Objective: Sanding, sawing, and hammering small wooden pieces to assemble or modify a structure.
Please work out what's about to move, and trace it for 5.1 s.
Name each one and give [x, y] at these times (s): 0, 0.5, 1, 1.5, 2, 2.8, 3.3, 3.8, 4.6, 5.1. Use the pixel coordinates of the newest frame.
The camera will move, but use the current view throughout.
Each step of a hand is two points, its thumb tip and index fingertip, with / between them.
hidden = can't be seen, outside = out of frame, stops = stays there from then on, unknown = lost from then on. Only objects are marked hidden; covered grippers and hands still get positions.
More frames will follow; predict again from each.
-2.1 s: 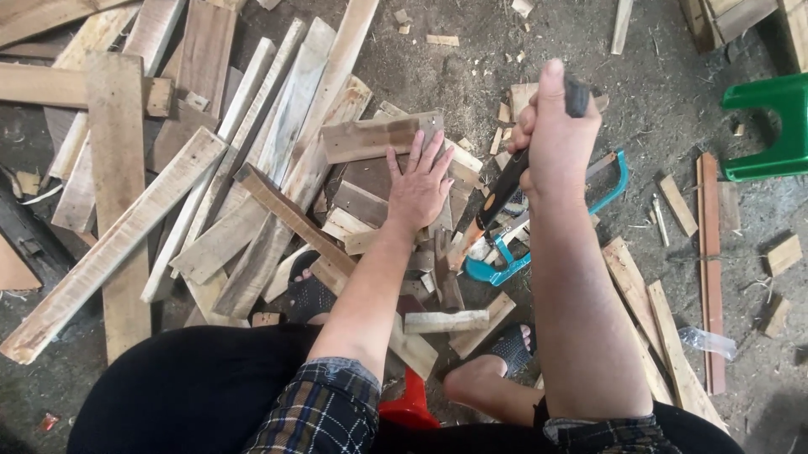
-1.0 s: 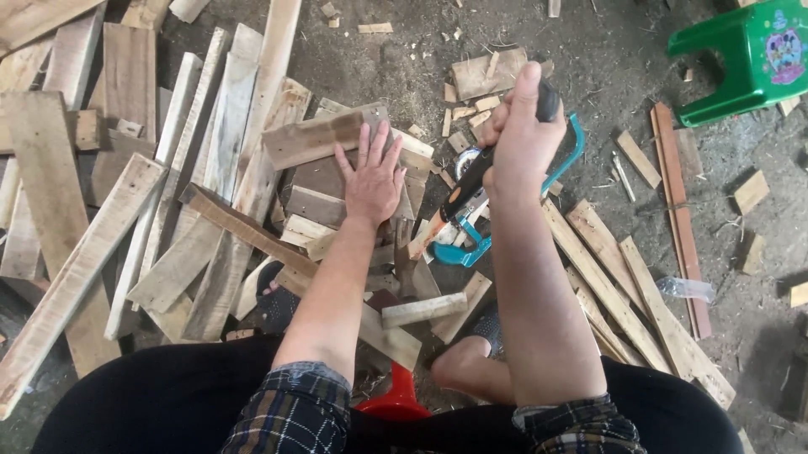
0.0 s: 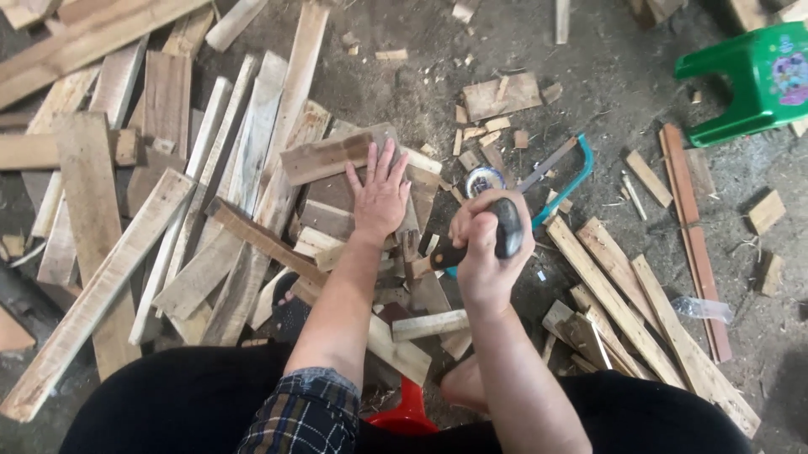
claw hammer with black and orange handle: [444, 259] [435, 210] [429, 197] [446, 221] [461, 251] [565, 415] [494, 402] [460, 378] [427, 384] [476, 411]
U-shaped frame of three nailed wooden slats: [400, 202] [398, 198] [394, 186] [397, 194] [394, 188] [330, 176] [328, 260] [340, 239] [383, 245] [353, 259]
left hand: [406, 184]/[406, 155] [410, 186]/[403, 159] [409, 182]/[402, 163] [407, 177]/[399, 161] [414, 185]/[383, 143] [356, 167]/[340, 144] [350, 273]/[391, 194] [371, 259]/[407, 195] [382, 261]/[384, 247] [341, 265]/[339, 261]
right hand: [491, 212]/[468, 209] [466, 75]/[461, 105] [450, 54]/[441, 88] [507, 140]/[479, 149] [515, 196]/[488, 197] [669, 396]/[615, 375] [473, 349]/[476, 334] [428, 335]/[430, 333] [420, 398]/[426, 376] [484, 439]/[474, 389]

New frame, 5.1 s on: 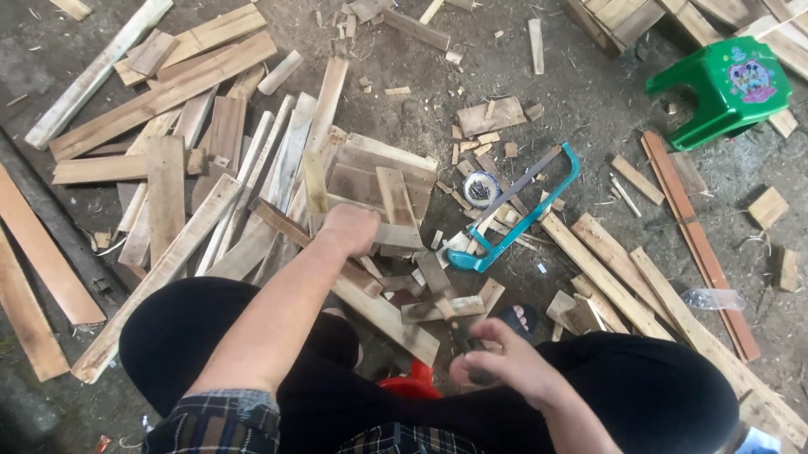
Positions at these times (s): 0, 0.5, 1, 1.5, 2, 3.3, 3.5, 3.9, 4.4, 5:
claw hammer with black and orange handle: [468, 343] [447, 359] [447, 355] [476, 302] [444, 297] [470, 282] [438, 306] [487, 276] [478, 278] [467, 322]
U-shaped frame of three nailed wooden slats: [369, 233] [377, 231] [380, 227] [369, 238] [369, 241] [373, 244] [375, 247] [390, 227] [396, 169] [415, 193]
left hand: [359, 236]/[358, 236] [366, 242]/[366, 235] [369, 242]/[371, 234] [355, 245]/[355, 242] [357, 243]/[355, 244] [362, 249]/[360, 247] [364, 246]/[361, 246] [392, 242]/[382, 230] [407, 186]/[410, 175] [413, 194]/[436, 201]
right hand: [472, 358]/[469, 333] [441, 353]/[435, 353] [442, 357]/[434, 358] [459, 333]/[485, 288] [438, 325]/[442, 303] [450, 315]/[465, 295] [436, 335]/[442, 315] [464, 302]/[471, 300] [462, 313]/[465, 301] [508, 354]/[492, 364]

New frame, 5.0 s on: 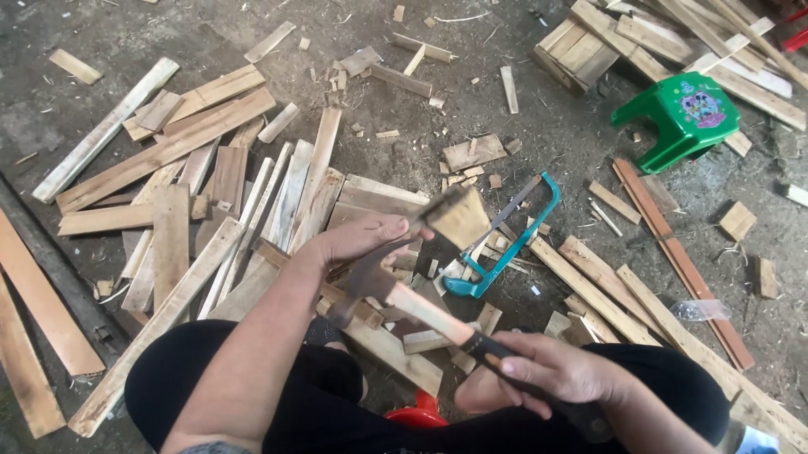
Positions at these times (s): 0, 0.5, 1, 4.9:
claw hammer with black and orange handle: [465, 337] [486, 361] [498, 416] hidden
U-shaped frame of three nailed wooden slats: [410, 224] [399, 265] [388, 329] [323, 327]
left hand: [409, 225]/[429, 231] [394, 272]/[394, 285] [390, 344]/[403, 333] [312, 347]/[346, 314]
right hand: [503, 362]/[491, 376] [525, 385]/[514, 396] [527, 433]/[522, 445] unknown

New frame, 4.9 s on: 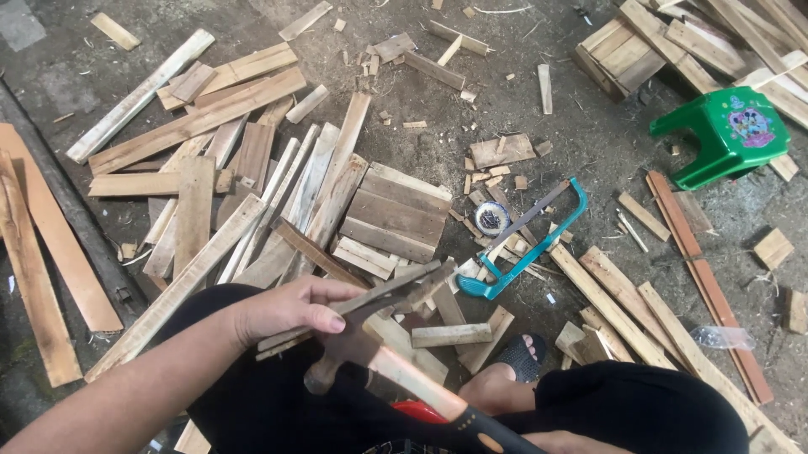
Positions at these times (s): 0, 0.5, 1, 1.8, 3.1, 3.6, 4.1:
claw hammer with black and orange handle: hidden hidden [579, 342] [547, 330] [525, 265] [559, 316] [515, 319]
U-shaped frame of three nailed wooden slats: [353, 306] [362, 294] [370, 212] [398, 266] [423, 291] [391, 248] [400, 272]
left hand: [344, 324]/[376, 297] [354, 312]/[370, 290] [360, 244]/[359, 197] [390, 298]/[408, 275] [427, 314]/[446, 294] [385, 281]/[412, 250] [393, 304]/[427, 276]

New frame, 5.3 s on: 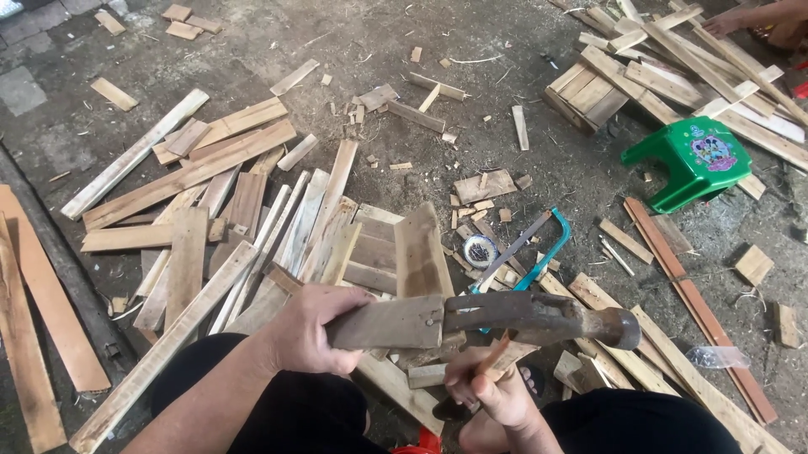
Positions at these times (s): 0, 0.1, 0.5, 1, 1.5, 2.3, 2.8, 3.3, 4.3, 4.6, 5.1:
claw hammer with black and orange handle: [497, 361] [498, 361] [513, 380] [485, 368] [487, 366] [513, 330] [496, 308] [503, 324] [483, 298] [454, 288] [445, 291]
U-shaped frame of three nailed wooden slats: [360, 327] [358, 326] [344, 344] [363, 329] [369, 330] [388, 271] [384, 288] [378, 302] [392, 279] [395, 276] [386, 278]
left hand: [353, 358]/[377, 316] [355, 356]/[375, 316] [344, 362]/[361, 329] [377, 358]/[385, 327] [376, 360]/[388, 329] [397, 284]/[383, 264] [395, 303]/[383, 286] [343, 268]/[328, 268] [383, 230]/[367, 227] [391, 227]/[376, 222] [384, 230]/[374, 223]
right hand: [477, 381]/[452, 380] [475, 383]/[453, 382] [473, 404]/[483, 412] [433, 393]/[434, 397] [440, 384]/[443, 396] [501, 324]/[523, 293] [493, 324]/[471, 297] [481, 326]/[479, 326] [462, 299]/[466, 295] [439, 291]/[446, 286] [431, 304]/[434, 295]

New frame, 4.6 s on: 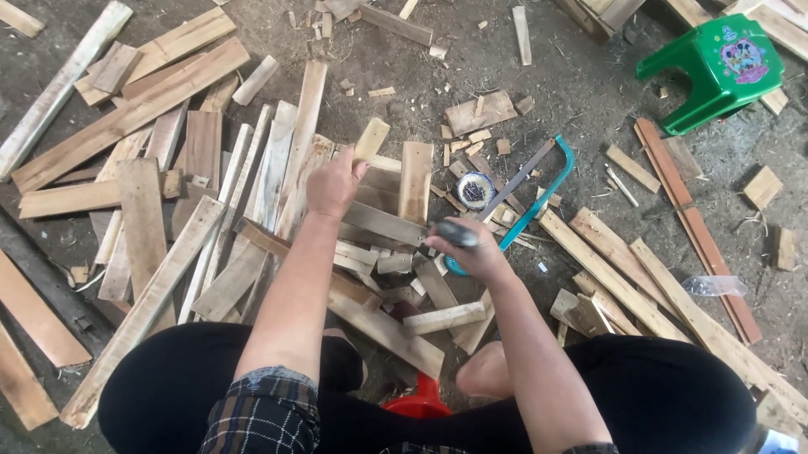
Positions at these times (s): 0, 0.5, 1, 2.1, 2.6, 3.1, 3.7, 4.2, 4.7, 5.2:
claw hammer with black and orange handle: [442, 240] [433, 241] [412, 248] [404, 240] [428, 246] [441, 249] [414, 271] [410, 274] [424, 266] [437, 258]
U-shaped frame of three nailed wooden slats: [376, 221] [366, 221] [363, 228] [366, 235] [367, 238] [367, 237] [384, 237] [382, 231] [378, 235] [374, 228]
left hand: [367, 164]/[349, 157] [360, 167]/[348, 157] [360, 174]/[343, 165] [348, 185]/[326, 193] [343, 187]/[319, 188] [343, 184]/[322, 188] [383, 182]/[366, 178] [399, 181]/[368, 175] [396, 183]/[364, 180] [361, 186]/[316, 183]
right hand: [425, 244]/[433, 238] [416, 256]/[420, 246] [377, 268]/[380, 253] [377, 241]/[384, 235] [417, 245]/[425, 244] [431, 244]/[436, 246] [394, 272]/[400, 266] [392, 278]/[396, 270] [402, 268]/[409, 267] [413, 256]/[419, 258]

